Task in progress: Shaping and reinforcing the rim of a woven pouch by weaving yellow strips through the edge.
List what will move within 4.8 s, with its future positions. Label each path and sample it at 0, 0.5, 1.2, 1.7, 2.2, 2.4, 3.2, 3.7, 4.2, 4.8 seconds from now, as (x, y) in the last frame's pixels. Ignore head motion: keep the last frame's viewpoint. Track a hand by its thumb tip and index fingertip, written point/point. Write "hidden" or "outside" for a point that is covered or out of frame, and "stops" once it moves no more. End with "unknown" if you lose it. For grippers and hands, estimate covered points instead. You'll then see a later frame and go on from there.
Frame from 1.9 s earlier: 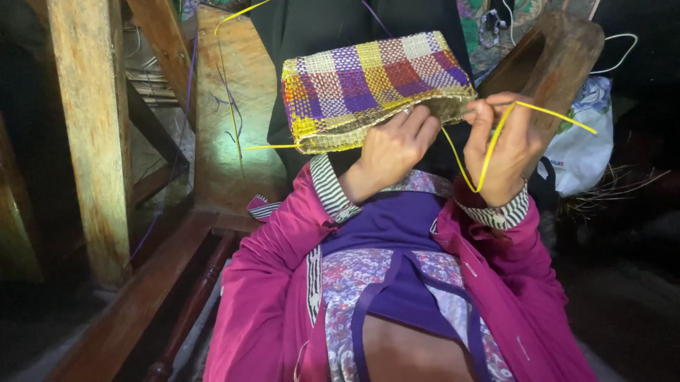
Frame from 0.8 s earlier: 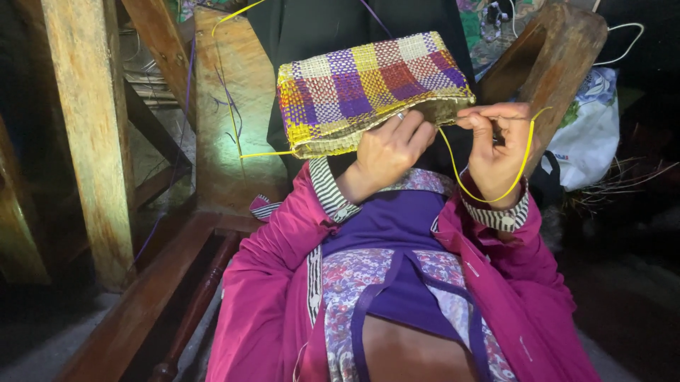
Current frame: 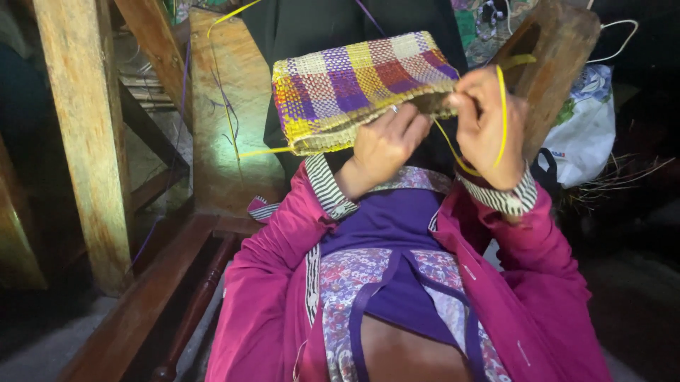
checkered woven pouch: (365, 91) (331, 64) (324, 38) (365, 38) (365, 43) (357, 46) (349, 57) (351, 59) (354, 61) (355, 72)
yellow weaving strip: (501, 143) (449, 20) (501, 33) (519, 23) outside outside outside outside outside outside
long metal needle: hidden hidden hidden hidden outside outside outside hidden hidden (443, 11)
left hand: (422, 119)/(420, 118) (405, 71)/(410, 52) (414, 59)/(411, 46) (447, 61)/(447, 41) (444, 41)/(440, 29) (427, 37)/(434, 23) (401, 14)/(397, 27) (405, 25)/(399, 37) (412, 30)/(412, 39) (404, 67)/(411, 63)
right hand: (456, 96)/(459, 91) (439, 33)/(425, 9) (447, 16)/outside (465, 32)/(457, 24) (463, 16)/(473, 24) outside (427, 53)/(418, 45) (443, 44)/(428, 48) (447, 49)/(434, 58) (448, 18)/(444, 17)

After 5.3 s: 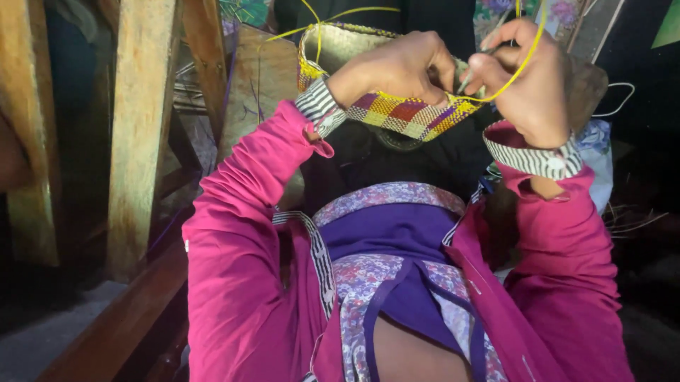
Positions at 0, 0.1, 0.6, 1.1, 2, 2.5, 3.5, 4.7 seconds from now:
yellow weaving strip: (531, 51) (523, 45) (538, 52) (531, 61) (508, 79) (469, 134) (504, 90) (524, 66)
long metal needle: (472, 72) (484, 45) (482, 61) (491, 37) (471, 42) (471, 46) (470, 55) (475, 49)
left hand: (437, 105)/(445, 97) (438, 102)/(443, 97) (439, 109)/(434, 100) (443, 103)/(449, 84) (445, 98)/(453, 83) (445, 101)/(441, 95) (447, 114)/(446, 95) (442, 112)/(441, 103)
right hand: (481, 64)/(492, 48) (475, 70)/(484, 53) (474, 74)/(481, 62) (480, 74)/(490, 55) (468, 78)/(473, 61) (459, 87)/(466, 85) (470, 75)/(469, 50) (474, 76)/(477, 59)

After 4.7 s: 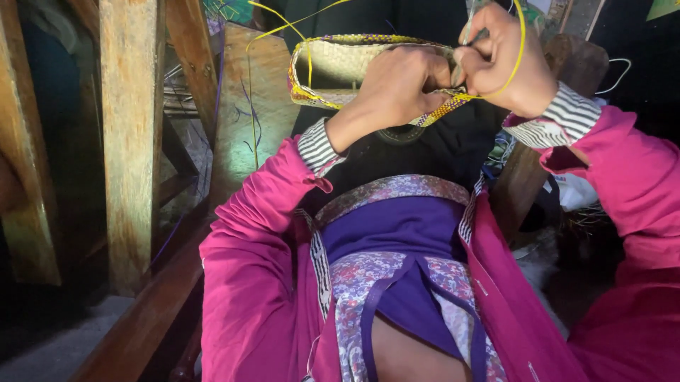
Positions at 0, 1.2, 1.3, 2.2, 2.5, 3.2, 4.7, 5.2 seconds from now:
checkered woven pouch: (372, 76) (378, 78) (376, 80) (396, 73) (400, 72) (389, 51) (346, 30) (352, 33)
yellow weaving strip: (522, 45) (515, 35) (456, 73) (507, 51) (474, 41) outside (413, 50) (419, 62)
long metal needle: (467, 30) (465, 24) (466, 25) (471, 29) (461, 27) (431, 22) hidden hidden
left hand: (435, 101)/(433, 91) (445, 95)/(439, 85) (444, 97)/(434, 92) (460, 96)/(455, 88) (456, 91)/(453, 87) (441, 58)/(438, 63) (388, 16)/(394, 21) (403, 13)/(411, 10)
right hand: (468, 59)/(470, 41) (468, 61)/(465, 52) (467, 63)/(463, 56) (477, 70)/(478, 57) (480, 80)/(469, 65) (454, 71)/(463, 57) (425, 106)/(411, 100) (422, 119)/(413, 118)

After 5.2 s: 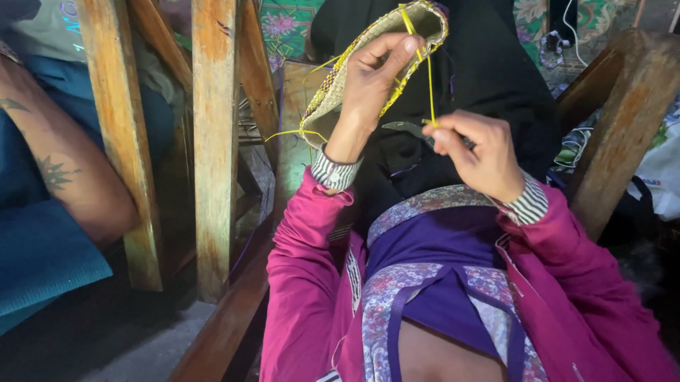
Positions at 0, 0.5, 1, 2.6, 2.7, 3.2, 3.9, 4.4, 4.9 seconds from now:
checkered woven pouch: (370, 69) (382, 75) (397, 80) (416, 114) (419, 113) (420, 113) (419, 114) (408, 121) (417, 84)
yellow weaving strip: (430, 85) (467, 110) (463, 164) hidden (587, 176) (579, 172) (568, 149) (556, 136) (557, 150)
long metal needle: hidden hidden hidden hidden hidden (553, 102) (530, 97) (517, 94) (524, 117)
left hand: (412, 47)/(420, 43) (434, 86)/(431, 57) (454, 90)/(449, 86) (484, 137)/(488, 121) (481, 138)/(484, 125) (476, 143)/(476, 140) (479, 142)/(479, 136) (472, 143)/(478, 128) (458, 145)/(464, 136)
right hand: (438, 134)/(430, 134) (494, 172)/(486, 171) (478, 238)/(461, 241) unknown

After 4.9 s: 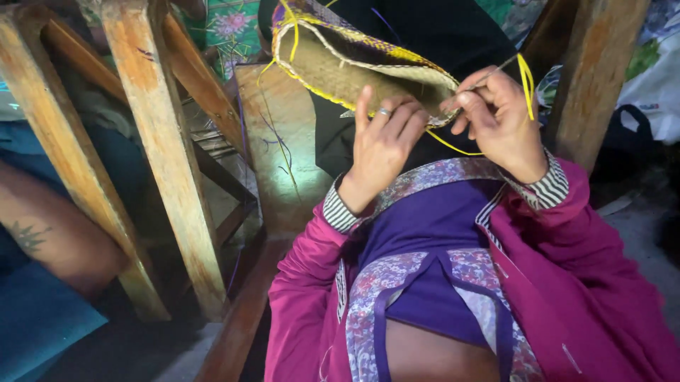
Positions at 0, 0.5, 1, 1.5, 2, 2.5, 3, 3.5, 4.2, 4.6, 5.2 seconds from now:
checkered woven pouch: (363, 66) (354, 78) (353, 78) (319, 50) (308, 63) (310, 63) (310, 63) (306, 72) (305, 74) (298, 84) (297, 108)
yellow weaving strip: (528, 106) (501, 141) (497, 132) (422, 10) (413, 16) (395, 14) (394, 17) (394, 19) (372, 19) (369, 21) (313, 18)
long metal needle: (487, 76) (464, 92) (453, 94) outside (396, 5) (392, 4) (389, 3) (385, 3) (361, 9) (337, 20) (355, 71)
left hand: (422, 122)/(425, 111) (425, 121)/(423, 123) (422, 122)/(421, 122) (388, 68)/(386, 52) (375, 70)/(369, 62) (370, 81)/(366, 56) (372, 73)/(357, 74) (367, 74)/(353, 81) (371, 76)/(359, 63) (351, 76)/(349, 65) (328, 68)/(328, 75)
right hand: (464, 97)/(464, 91) (445, 104)/(443, 104) (439, 110)/(439, 108) (407, 33)/(404, 27) (403, 33)/(396, 28) (391, 34)/(389, 34) (389, 42)/(386, 36) (384, 42)/(385, 27) (378, 42)/(366, 26) (362, 44)/(363, 46) (371, 87)/(380, 92)

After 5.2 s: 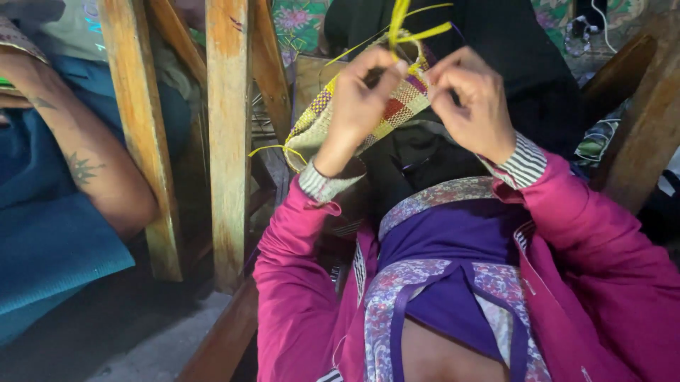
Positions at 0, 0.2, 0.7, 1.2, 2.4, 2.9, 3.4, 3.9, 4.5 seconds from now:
checkered woven pouch: (361, 101) (365, 91) (372, 80) (383, 73) (390, 90) stops
yellow weaving strip: (398, 19) (373, 18) (410, 34) (469, 63) (503, 84) (492, 87) (490, 89) (485, 84) (484, 79)
long metal needle: (423, 76) (426, 89) (501, 95) (588, 101) (509, 103) (498, 95) (497, 105) (491, 102) (490, 96)
left hand: (400, 68)/(398, 75) (372, 46)/(385, 56) (387, 34)/(409, 49) (388, 32)/(404, 37) (451, 97)/(455, 65) (451, 95)/(452, 75) (436, 99)/(448, 75) (437, 100)/(451, 69) (431, 92)/(449, 69)
right hand: (435, 94)/(443, 100) (456, 112)/(460, 123) (429, 66)/(433, 53) (512, 75)/(519, 76) (470, 82)/(475, 79) (467, 90)/(469, 87) (465, 85)/(463, 85) (452, 81)/(461, 81) (447, 77)/(462, 81)

